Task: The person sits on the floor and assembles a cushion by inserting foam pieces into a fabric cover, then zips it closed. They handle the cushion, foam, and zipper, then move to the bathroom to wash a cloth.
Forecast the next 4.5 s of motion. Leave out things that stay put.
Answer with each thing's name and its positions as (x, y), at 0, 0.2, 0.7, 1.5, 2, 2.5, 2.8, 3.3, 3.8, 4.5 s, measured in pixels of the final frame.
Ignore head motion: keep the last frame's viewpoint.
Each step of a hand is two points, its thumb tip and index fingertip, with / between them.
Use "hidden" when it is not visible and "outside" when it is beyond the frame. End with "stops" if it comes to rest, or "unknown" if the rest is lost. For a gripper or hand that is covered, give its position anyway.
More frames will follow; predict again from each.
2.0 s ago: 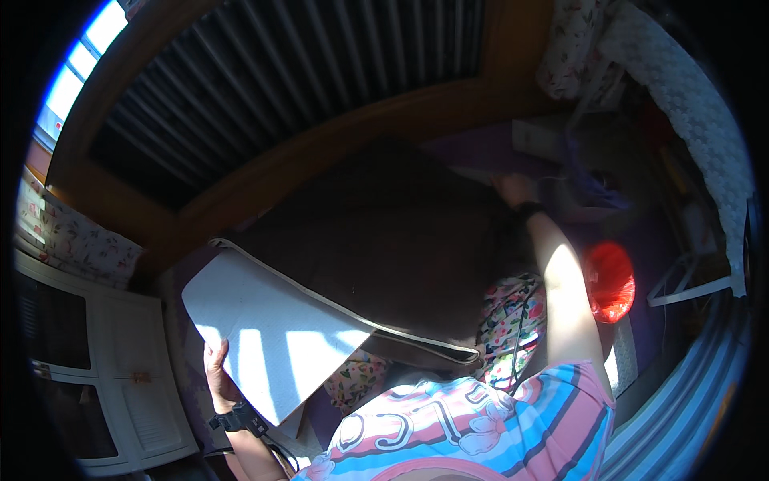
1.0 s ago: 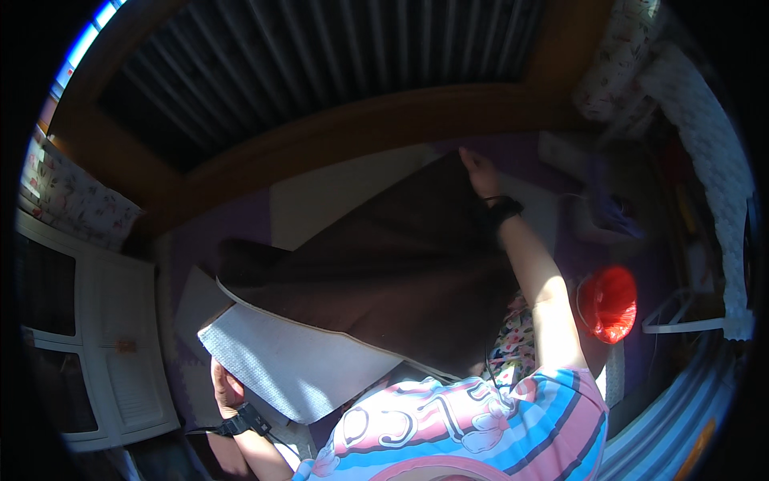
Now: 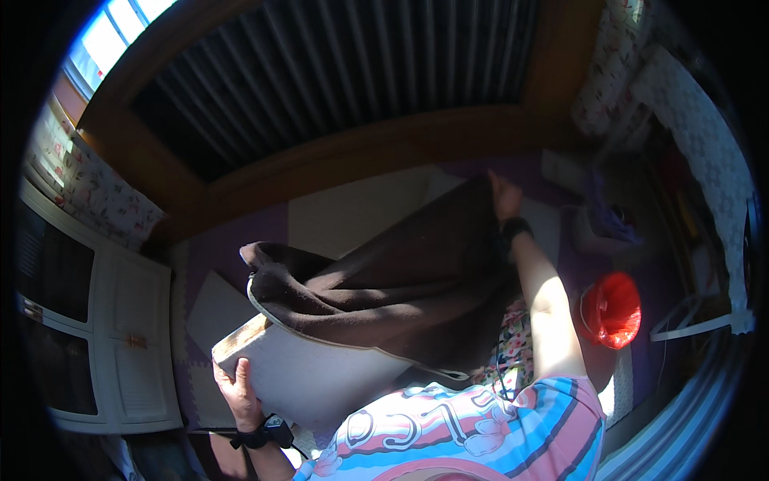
brown zippered fabric cover: (402, 283) (411, 273) (404, 282) (502, 225) (490, 220) (471, 245) (472, 234) (472, 234) (458, 245) (485, 249)
white foam panel: (306, 373) (307, 370) (306, 366) (288, 297) (220, 301) (111, 293) (162, 317) (253, 345) (272, 331) (272, 331)
left hand: (240, 360)/(227, 343) (239, 359)/(225, 340) (234, 353)/(224, 333) (141, 342)/(150, 333) unknown
right hand: (489, 172)/(494, 184) (503, 155)/(507, 165) (480, 181)/(478, 187) (626, 167)/(626, 175) (609, 170)/(612, 174) (577, 178)/(585, 172) (578, 176)/(585, 166) (580, 186)/(585, 172) (502, 238)/(514, 218) (573, 312)/(579, 305)

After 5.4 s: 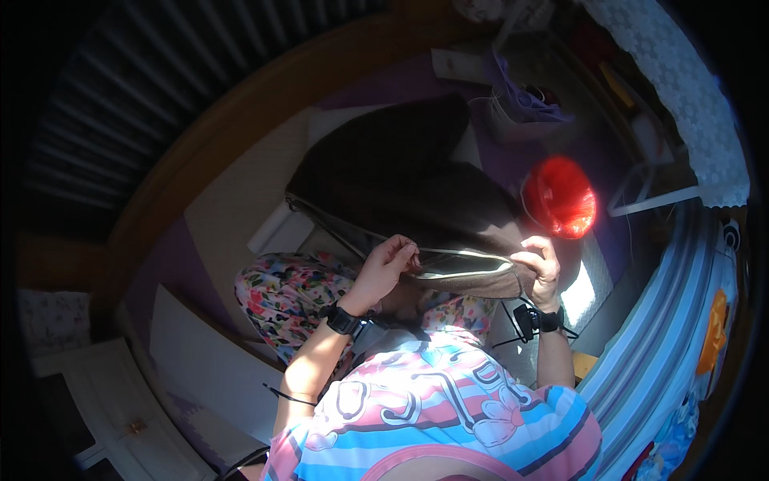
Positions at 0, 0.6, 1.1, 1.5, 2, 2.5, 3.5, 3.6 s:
brown zippered fabric cover: (402, 192) (409, 205) (419, 191) (443, 195) (447, 197) (439, 202) (428, 192) (429, 191)
left hand: (410, 247)/(415, 254) (448, 291)/(442, 297) (451, 274)/(422, 283) (456, 277)/(423, 284) (432, 245)/(402, 261) (421, 249)/(413, 265) (458, 268)/(438, 283) (457, 268)/(438, 284)
right hand: (512, 267)/(513, 255) (514, 274)/(511, 266) (514, 281)/(512, 270) (511, 273)/(522, 265) (526, 254)/(524, 254) (519, 275)/(531, 263) (509, 271)/(520, 259) (510, 269)/(521, 258)

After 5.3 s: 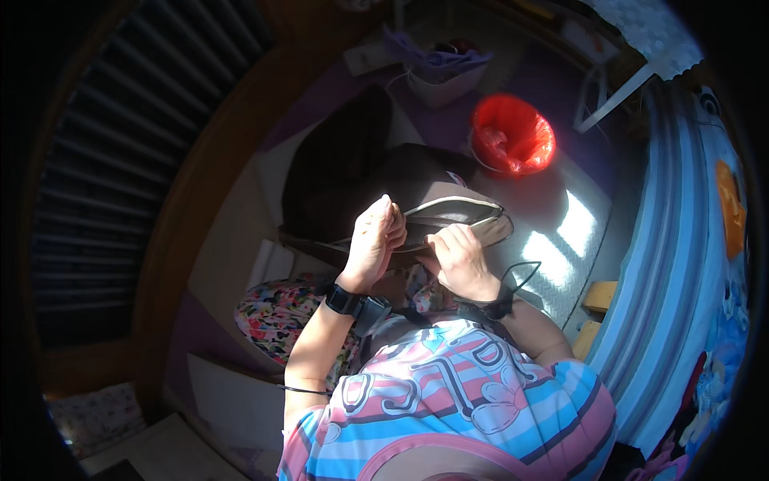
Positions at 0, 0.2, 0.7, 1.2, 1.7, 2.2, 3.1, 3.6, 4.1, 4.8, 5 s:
brown zippered fabric cover: (373, 180) (375, 186) (381, 193) (381, 195) (373, 192) (380, 204) (396, 205) (381, 199) (381, 198) (390, 193) (392, 194)
left hand: (385, 202)/(386, 231) (406, 231)/(402, 238) (415, 259)/(400, 275) (418, 246)/(400, 255) (409, 226)/(401, 236) (400, 286)/(398, 278) (415, 307)/(425, 300) (380, 282)/(376, 276) (314, 259)/(302, 246) (325, 236)/(312, 233) (317, 234)/(300, 229)
right hand: (432, 256)/(433, 241) (439, 267)/(442, 267) (440, 282)/(443, 276) (431, 281)/(440, 277) (436, 234)/(431, 249) (422, 257)/(423, 254) (467, 244)/(460, 229) (496, 169)/(481, 190) (514, 154)/(491, 164) (527, 171)/(497, 172) (459, 213)/(439, 212)

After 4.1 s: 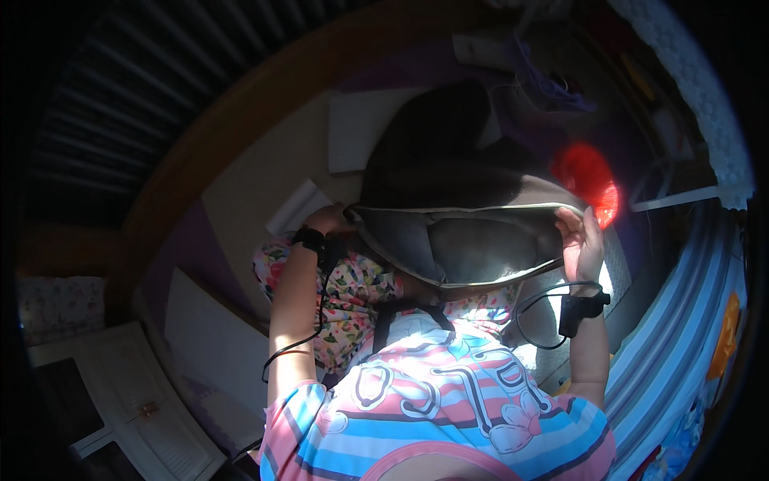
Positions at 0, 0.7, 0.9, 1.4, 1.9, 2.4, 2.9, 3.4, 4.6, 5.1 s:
brown zippered fabric cover: (451, 192) (458, 191) (451, 191) (434, 187) (442, 180) (447, 185) (455, 177) (455, 178) (458, 175) (458, 172)
left hand: (350, 222)/(342, 205) (368, 204)/(354, 195) (363, 199)/(347, 187) (314, 179)/(322, 174) (336, 199)/(315, 170) (328, 181)/(331, 170) (320, 177)/(324, 175) (324, 168)/(320, 167) (351, 159)/(357, 160) (336, 149)/(344, 138)
right hand: (591, 210)/(569, 209) (595, 230)/(572, 219) (527, 241)/(507, 231) (359, 229)/(358, 202) (372, 222)/(364, 191) (389, 226)/(375, 207) (371, 203)/(371, 186) (349, 168)/(352, 154) (357, 160)/(373, 168) (353, 151)/(353, 179)

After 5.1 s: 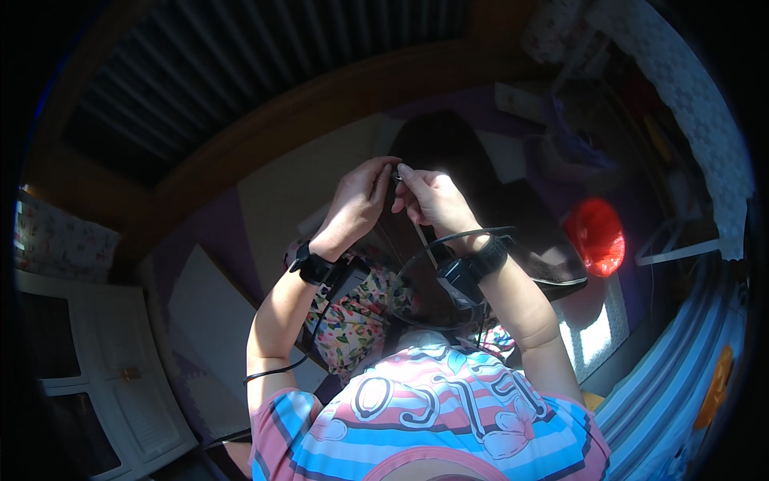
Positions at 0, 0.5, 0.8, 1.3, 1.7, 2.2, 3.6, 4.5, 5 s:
brown zippered fabric cover: (487, 204) (444, 177) (417, 184) (425, 187) (418, 207) (433, 190) (148, 450) (237, 449) (247, 453)
left hand: (388, 166)/(395, 159) (316, 129)/(320, 130) (234, 153)/(237, 149) (234, 173)/(240, 166) (262, 184)/(266, 182) (340, 258)/(277, 187) unknown
right hand: (403, 171)/(398, 195) (413, 201)/(416, 214) (532, 223)/(533, 230) (585, 201)/(584, 214) (554, 201)/(555, 201) (324, 211)/(337, 209) (569, 404)/(524, 446) (545, 353)/(499, 367) (495, 184)/(487, 183)

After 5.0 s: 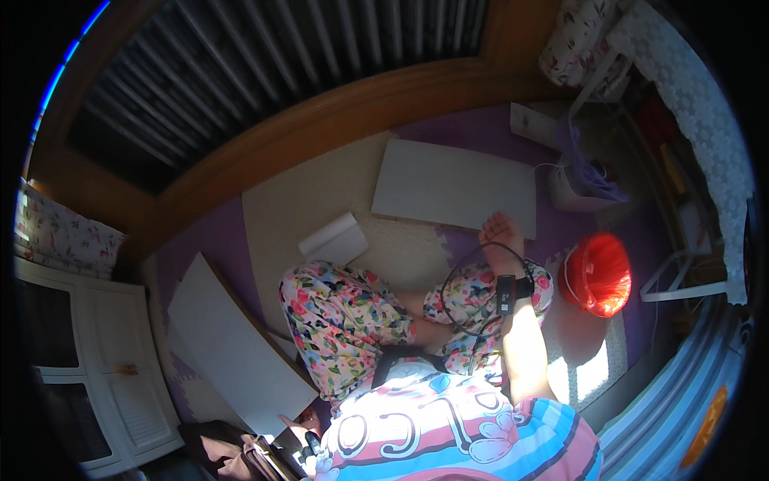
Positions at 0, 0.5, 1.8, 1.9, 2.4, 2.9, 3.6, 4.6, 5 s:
white foam panel: (457, 186) (458, 188) (214, 251) (207, 275) (202, 316) (214, 340) (216, 334) stops
left hand: (296, 399)/(297, 394) (267, 392)/(276, 376) (185, 374)/(196, 342) (193, 375)/(183, 370) (218, 388)/(216, 392) (217, 438)/(218, 434) (321, 334)/(324, 328) (447, 274)/(446, 277) (409, 266)/(409, 270)
right hand: (503, 215)/(495, 212) (471, 217)/(460, 217) (287, 221)/(286, 208) (274, 243)/(273, 229) (241, 289)/(240, 273) (215, 306)/(229, 295) (325, 338)/(318, 331) (620, 299)/(622, 298) (550, 299)/(554, 292)

